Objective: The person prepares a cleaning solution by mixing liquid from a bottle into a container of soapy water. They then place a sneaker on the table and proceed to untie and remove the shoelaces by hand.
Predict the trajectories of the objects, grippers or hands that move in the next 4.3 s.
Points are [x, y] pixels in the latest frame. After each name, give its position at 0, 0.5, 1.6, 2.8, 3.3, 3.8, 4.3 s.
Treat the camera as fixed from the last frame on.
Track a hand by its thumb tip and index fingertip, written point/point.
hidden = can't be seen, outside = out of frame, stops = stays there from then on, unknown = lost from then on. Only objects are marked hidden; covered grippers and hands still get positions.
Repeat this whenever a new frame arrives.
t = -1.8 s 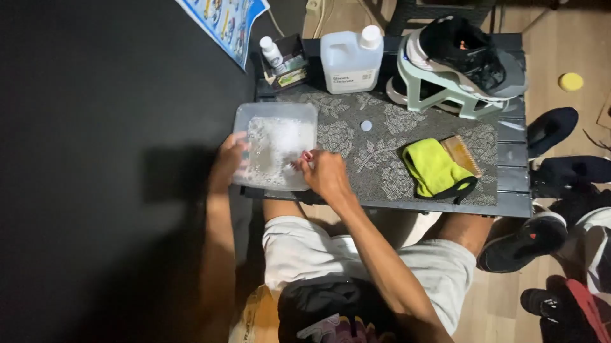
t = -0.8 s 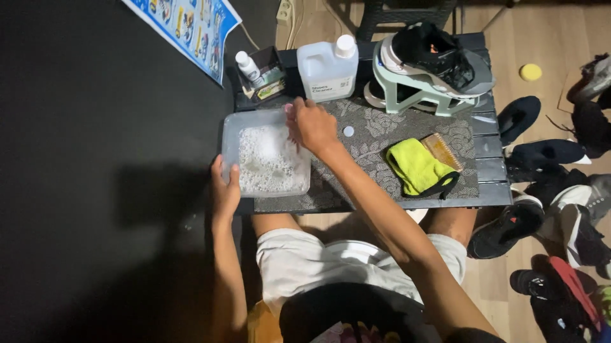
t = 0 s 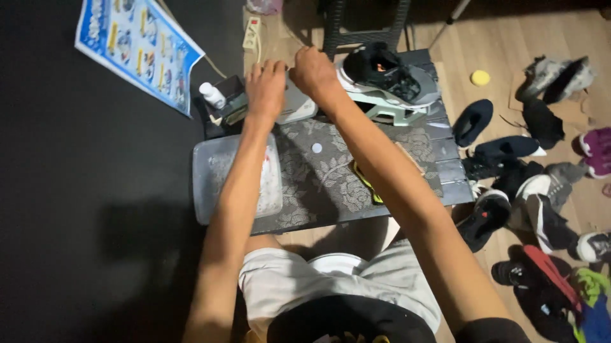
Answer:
shoe cleaner jug: [296, 100] [307, 124] [322, 202] [322, 198] [325, 198] [324, 195] [317, 195]
white screw cap: hidden hidden [342, 190] [339, 187] [340, 187] [347, 158] [346, 159]
left hand: [277, 85]/[281, 67] [285, 115]/[293, 93] [312, 196]/[318, 181] [310, 193]/[316, 176] [310, 195]/[317, 175] [312, 195]/[315, 169] [311, 194]/[313, 167]
right hand: [296, 68]/[306, 60] [306, 92]/[327, 79] [335, 204]/[341, 165] [350, 200]/[336, 153] [349, 202]/[340, 179] [346, 167]/[341, 153] [315, 151]/[313, 144]

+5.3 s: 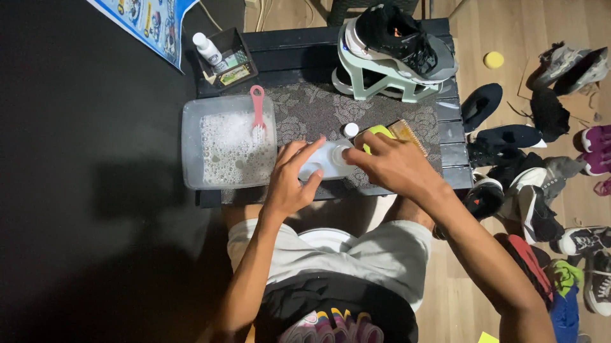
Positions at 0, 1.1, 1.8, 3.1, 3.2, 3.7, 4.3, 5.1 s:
shoe cleaner jug: [327, 160] [325, 166] [335, 159] [330, 160] [331, 159] [330, 161] [329, 174] [294, 76]
white screw cap: [351, 130] [351, 130] [355, 130] [341, 150] [343, 149] [342, 153] [345, 162] [301, 45]
left hand: [321, 172]/[325, 141] [338, 165]/[313, 159] [337, 146]/[309, 157] [328, 136]/[307, 152] [326, 136]/[307, 153] [323, 138]/[304, 156] [332, 184]/[331, 154] [278, 38]/[274, 31]
right hand: [360, 157]/[353, 158] [331, 165]/[342, 155] [355, 139]/[353, 123] [344, 151]/[360, 155] [352, 135]/[391, 163] [352, 173]/[356, 137] [348, 179]/[361, 132] [371, 189]/[388, 159]

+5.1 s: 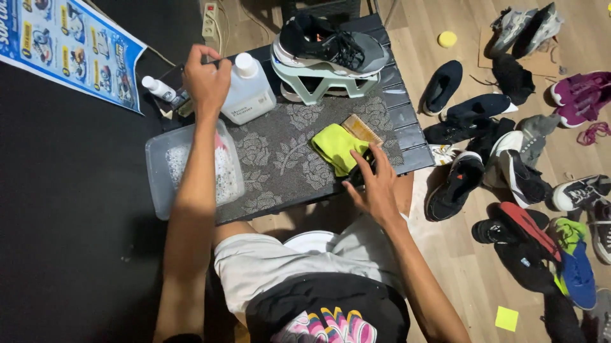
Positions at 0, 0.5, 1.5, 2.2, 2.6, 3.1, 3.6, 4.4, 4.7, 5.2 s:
neon yellow cloth: [341, 149] [338, 150] [303, 171] [293, 156] [299, 155] [373, 115] [370, 121] stops
wooden shoe brush: [363, 131] [363, 131] [363, 131] [363, 131] [355, 124] [414, 118] [389, 106] [373, 118] stops
black and grey sneaker: [330, 46] [330, 46] [330, 46] [330, 46] [330, 46] [330, 46] [330, 46] [330, 46] [329, 39] [317, 39]
black shoelace: [344, 48] [344, 48] [344, 48] [344, 48] [344, 48] [344, 48] [344, 48] [344, 48] [333, 71] [319, 104]
left hand: [222, 63]/[216, 58] [238, 65]/[239, 63] [305, 168]/[301, 159] [297, 169]/[284, 157] [305, 159]/[286, 137] [373, 121]/[351, 108] [359, 154]/[354, 145] [293, 179]/[291, 169] [314, 185]/[298, 162] [311, 186]/[293, 162]
right hand: [345, 184]/[352, 152] [332, 183]/[361, 144] [312, 180]/[328, 147] [299, 172]/[307, 144] [349, 137]/[357, 115] [406, 128]/[429, 109] [379, 120]/[395, 93] [381, 78]/[388, 51] [332, 69]/[337, 33] [337, 58]/[332, 39]

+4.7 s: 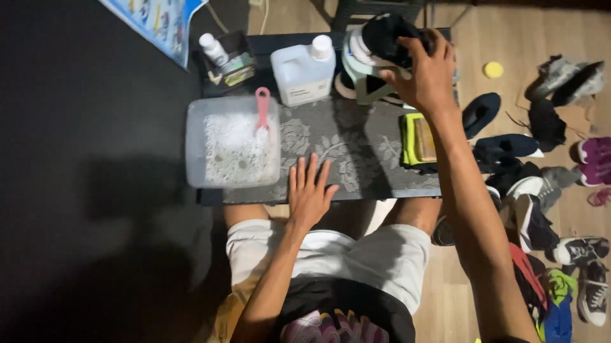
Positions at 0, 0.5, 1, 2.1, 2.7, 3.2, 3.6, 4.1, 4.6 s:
black and grey sneaker: [391, 43] [387, 41] [348, 149] [325, 158] [330, 156] [328, 157] [328, 157] [330, 157] [325, 154]
black shoelace: [394, 75] [371, 105] [349, 134] [325, 151] [269, 149] [334, 152] [380, 161] [334, 146] [334, 146]
left hand: [337, 186]/[326, 160] [334, 186]/[320, 158] [301, 171]/[305, 151] [320, 163]/[318, 163] [190, 133]/[196, 135] [313, 185]/[306, 163] [334, 173]/[333, 154] [332, 171]/[333, 158] [307, 168]/[312, 157]
right hand: [386, 74]/[402, 39] [401, 65]/[403, 45] [367, 173]/[361, 174] [330, 169]/[348, 146] [336, 169]/[347, 142] [351, 159]/[358, 166] [426, 149]/[430, 152] [338, 176]/[352, 141] [352, 166]/[363, 143]

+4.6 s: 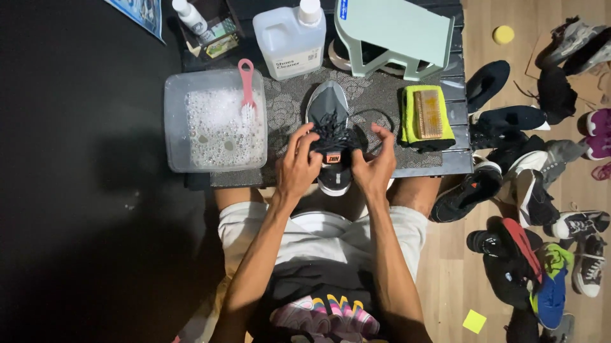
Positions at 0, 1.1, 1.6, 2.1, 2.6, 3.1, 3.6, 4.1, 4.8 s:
black shoelace: [336, 129] [337, 134] [338, 132] [337, 128] [335, 129] [330, 134] [335, 127] [334, 130] [324, 133]
left hand: [311, 151]/[316, 139] [328, 150]/[313, 153] [338, 141]/[330, 144] [336, 133]/[328, 115] [338, 150]/[340, 152] [315, 130]/[309, 111] [333, 144]/[336, 144] [334, 143]/[338, 129] [304, 133]/[304, 124]
right hand: [359, 151]/[372, 127] [348, 157]/[342, 143] [346, 156]/[344, 141] [346, 153]/[344, 139] [343, 153]/[343, 139] [345, 155]/[343, 139] [343, 155]/[343, 141] [344, 156]/[345, 141] [348, 154]/[347, 141]

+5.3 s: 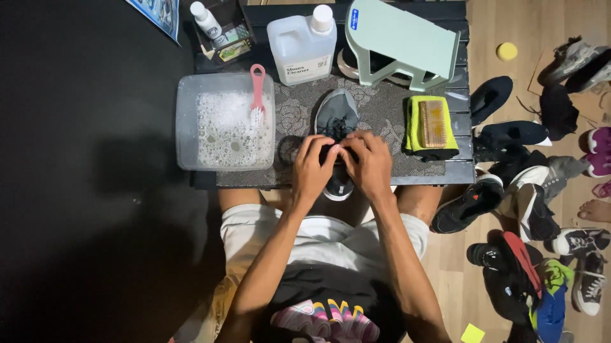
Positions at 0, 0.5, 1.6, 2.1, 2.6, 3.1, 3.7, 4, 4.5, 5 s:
black shoelace: [338, 131] [342, 131] [353, 134] [347, 121] [366, 137] [344, 126] [345, 126] [340, 130] [344, 125] [328, 135]
left hand: [339, 147]/[335, 143] [333, 141]/[328, 141] [331, 142]/[327, 141] [330, 141]/[326, 141] [324, 143]/[321, 142] [334, 153]/[342, 140] [343, 159]/[332, 151] [330, 139]/[325, 155] [350, 147]/[350, 139] [291, 129]/[300, 129]
right hand: [338, 148]/[343, 147] [349, 149]/[350, 124] [378, 134]/[374, 138] [335, 150]/[334, 138] [419, 137]/[413, 137] [350, 153]/[357, 126] [359, 155]/[369, 122] [359, 153]/[369, 123] [356, 154]/[358, 131] [357, 152]/[356, 130]

